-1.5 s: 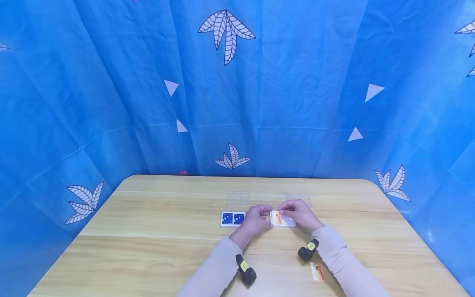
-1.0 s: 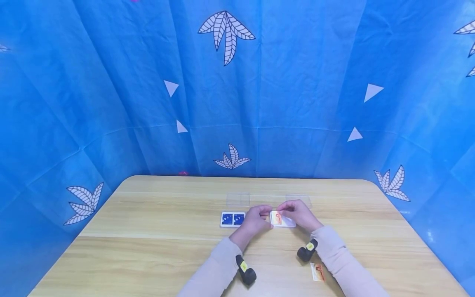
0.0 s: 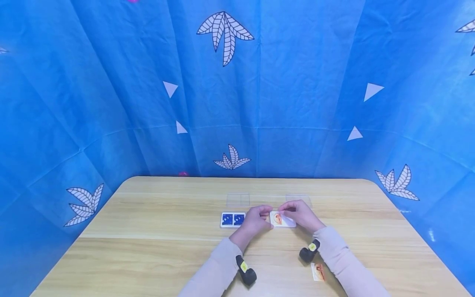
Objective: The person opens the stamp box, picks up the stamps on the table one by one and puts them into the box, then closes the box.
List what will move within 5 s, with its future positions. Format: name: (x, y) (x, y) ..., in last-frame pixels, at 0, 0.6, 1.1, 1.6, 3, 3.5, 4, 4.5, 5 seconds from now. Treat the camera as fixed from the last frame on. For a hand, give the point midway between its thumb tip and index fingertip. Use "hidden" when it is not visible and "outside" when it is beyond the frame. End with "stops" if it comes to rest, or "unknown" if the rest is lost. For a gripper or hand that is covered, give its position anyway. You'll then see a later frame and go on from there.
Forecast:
right hand: (278, 212) (283, 218) (290, 229) (303, 240) (317, 266) stops

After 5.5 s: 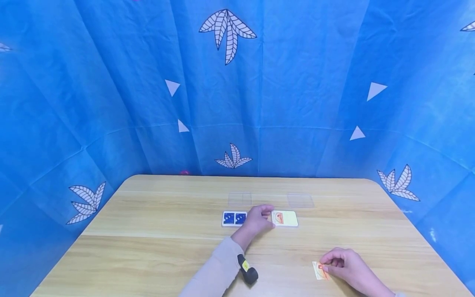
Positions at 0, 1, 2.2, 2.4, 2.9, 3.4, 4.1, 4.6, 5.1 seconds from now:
orange and cream stamp: (320, 271) (320, 269) (319, 269) (320, 268) (319, 267) (316, 267) (316, 257) (311, 246) (304, 234)
right hand: (319, 267) (318, 266) (318, 266) (318, 265) (316, 266) (314, 263) (314, 250) (311, 241) (304, 227)

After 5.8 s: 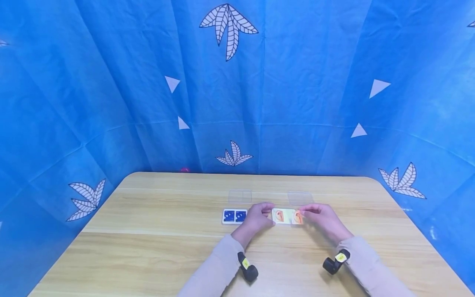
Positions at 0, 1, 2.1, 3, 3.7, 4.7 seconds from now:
right hand: (298, 212) (294, 209) (292, 210) (294, 208) (297, 202) (304, 194)

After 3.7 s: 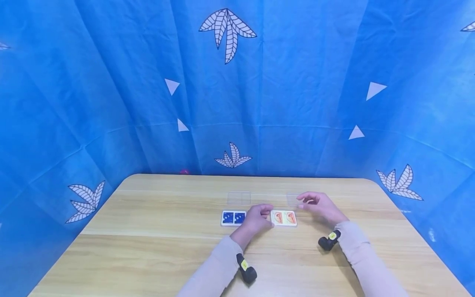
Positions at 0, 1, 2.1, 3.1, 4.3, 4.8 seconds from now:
clear plastic box lid: (298, 200) (298, 200) (299, 200) (299, 200) (296, 204) (288, 212)
right hand: (296, 203) (302, 195) (300, 200) (300, 200) (297, 206) (292, 212)

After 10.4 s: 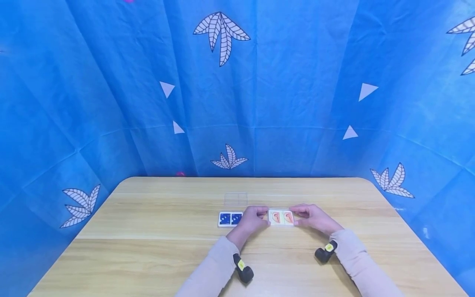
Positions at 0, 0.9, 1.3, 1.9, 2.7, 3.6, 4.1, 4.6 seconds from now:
left hand: (267, 217) (266, 215) (258, 207) (237, 207) (222, 216) (217, 218) stops
right hand: (289, 217) (290, 214) (284, 207) (263, 202) (242, 200) (239, 198) stops

